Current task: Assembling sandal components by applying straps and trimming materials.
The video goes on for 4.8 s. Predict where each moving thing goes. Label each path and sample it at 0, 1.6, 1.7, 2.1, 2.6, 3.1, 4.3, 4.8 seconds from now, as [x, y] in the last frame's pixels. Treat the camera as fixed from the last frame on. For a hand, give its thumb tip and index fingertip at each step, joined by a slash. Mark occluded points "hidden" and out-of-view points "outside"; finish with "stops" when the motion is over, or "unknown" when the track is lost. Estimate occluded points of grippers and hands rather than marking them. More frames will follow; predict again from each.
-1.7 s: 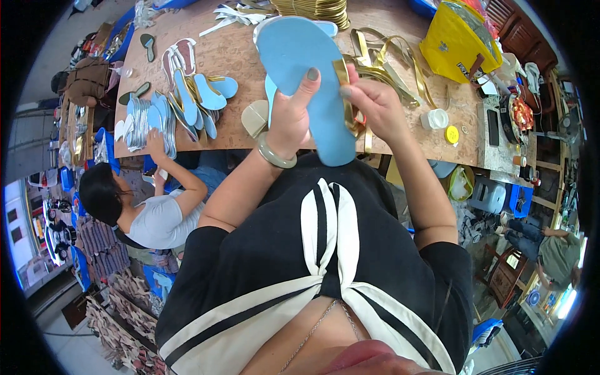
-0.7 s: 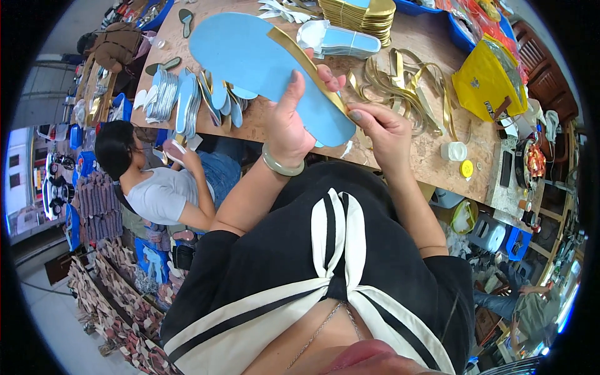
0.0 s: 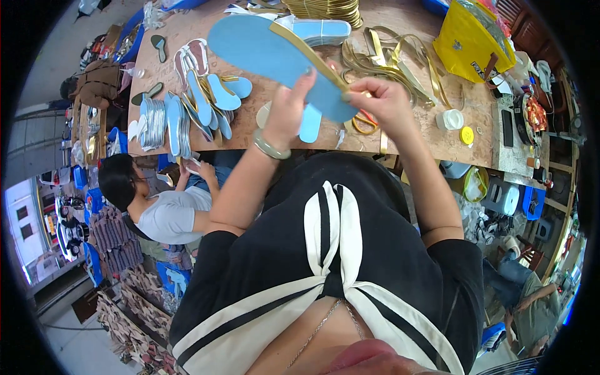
light blue insole: [281, 64] [277, 93] [275, 94] [257, 82] [286, 61] [295, 45] [288, 58] [287, 70]
long gold trim strip: [333, 77] [319, 44] [315, 43] [282, 54] [292, 43] [312, 42] [317, 68] [323, 72]
left hand: [300, 69]/[304, 62] [284, 67]/[300, 61] [279, 67]/[297, 62] [242, 50]/[266, 44] [278, 33]/[288, 28] [303, 28]/[309, 24] [298, 58]/[299, 50] [297, 80]/[309, 70]
right hand: [349, 97]/[348, 94] [307, 37]/[307, 21] [301, 38]/[302, 22] [281, 59]/[279, 52] [302, 44]/[297, 37] [315, 46]/[313, 47] [319, 75]/[316, 75] [330, 69]/[319, 64]

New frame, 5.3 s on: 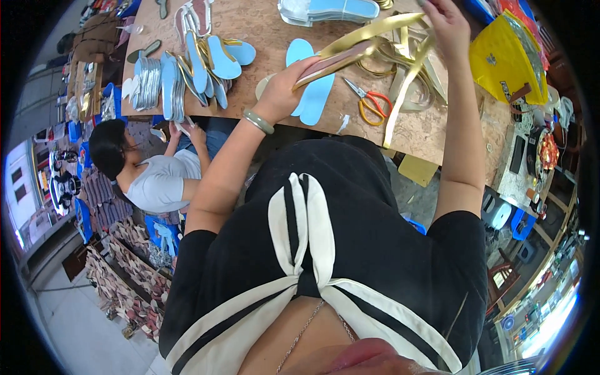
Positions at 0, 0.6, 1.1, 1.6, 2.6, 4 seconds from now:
light blue insole: [333, 62] [295, 73] [288, 66] [323, 97] [294, 92] [326, 57]
long gold trim strip: [394, 22] [348, 77] [345, 74] [345, 66] [380, 81] [380, 81]
orange-handled scissors: [367, 100] [364, 102] [364, 118] [349, 122] hidden hidden
left hand: [312, 78]/[317, 58] [299, 92]/[307, 87] [298, 84]/[309, 77] [315, 103]/[315, 86] [313, 111]/[306, 99] [341, 77]/[327, 68]
right hand: [424, 4]/outside [371, 115]/[377, 96] [365, 128]/[364, 113] [336, 125]/[342, 108] [322, 92]/[317, 95] [351, 64]/[342, 69]

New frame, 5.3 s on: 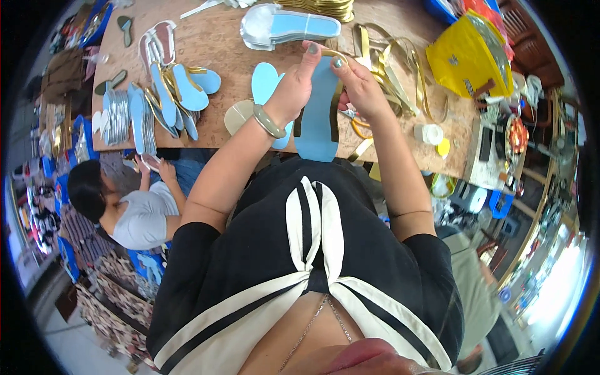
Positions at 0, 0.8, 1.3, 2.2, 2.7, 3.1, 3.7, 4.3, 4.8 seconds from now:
light blue insole: [319, 103] [355, 148] [373, 150] [356, 142] [232, 81] [156, 99] [152, 97] stops
long gold trim strip: [343, 108] [343, 108] [343, 108] [343, 108] [343, 108] [343, 108] [311, 84] [310, 80] [305, 62]
light blue insole: [265, 89] [265, 89] [265, 89] [265, 89] [265, 89] [265, 89] [270, 93] [264, 83] [269, 65]
left hand: [312, 48]/[333, 65] [335, 129]/[341, 141] [334, 129]/[353, 155] [339, 158]/[342, 115] [246, 103]/[248, 111] [180, 99]/[166, 94] [269, 97]/[259, 88] [261, 75]/[260, 67] [256, 45]/[272, 41]
right hand: [331, 63]/[318, 57] [355, 143]/[344, 133] [352, 157]/[343, 148] [391, 118]/[386, 92] [312, 91]/[303, 78] [350, 131]/[350, 126] [309, 112]/[303, 90] [301, 100]/[292, 88] [357, 77]/[355, 59]

